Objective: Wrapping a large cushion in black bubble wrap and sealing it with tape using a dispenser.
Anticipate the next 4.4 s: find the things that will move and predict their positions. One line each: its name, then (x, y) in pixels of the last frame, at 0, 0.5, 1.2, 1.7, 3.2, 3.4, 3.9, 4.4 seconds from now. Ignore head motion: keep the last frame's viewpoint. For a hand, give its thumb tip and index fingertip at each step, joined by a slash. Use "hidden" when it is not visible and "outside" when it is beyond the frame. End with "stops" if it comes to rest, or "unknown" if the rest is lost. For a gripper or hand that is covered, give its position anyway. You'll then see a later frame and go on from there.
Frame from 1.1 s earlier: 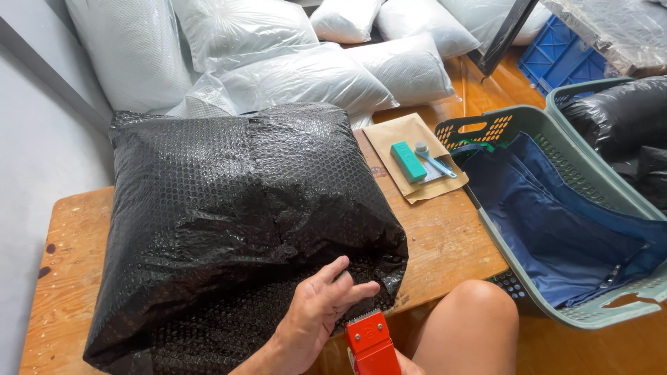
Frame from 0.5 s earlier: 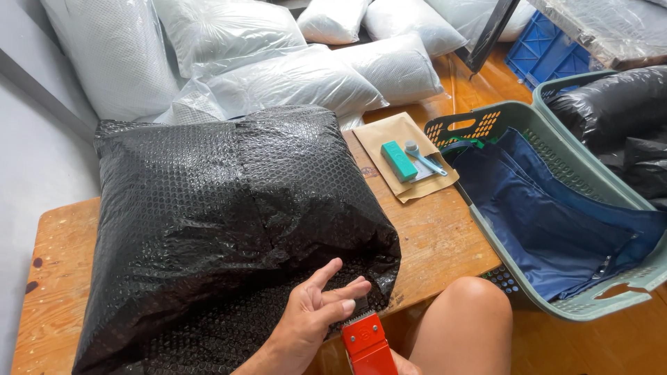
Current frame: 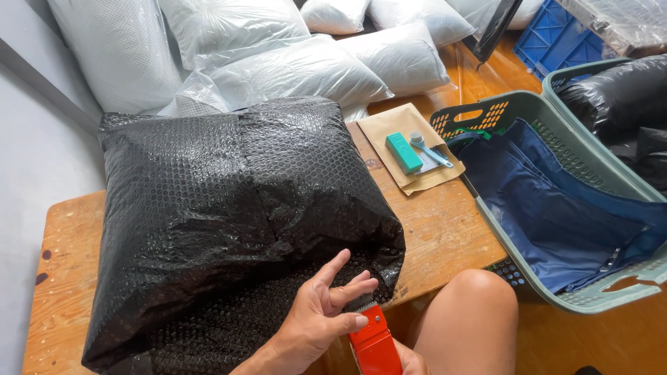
red tape dispenser: hidden (376, 334) (414, 217) (414, 229) stops
left hand: (365, 317)/(344, 252) (347, 349)/(364, 266) (288, 291)/(332, 236) (292, 294)/(332, 237) (275, 247)/(256, 187) (273, 251)/(244, 190) (285, 260)/(252, 193) (288, 277)/(251, 198)

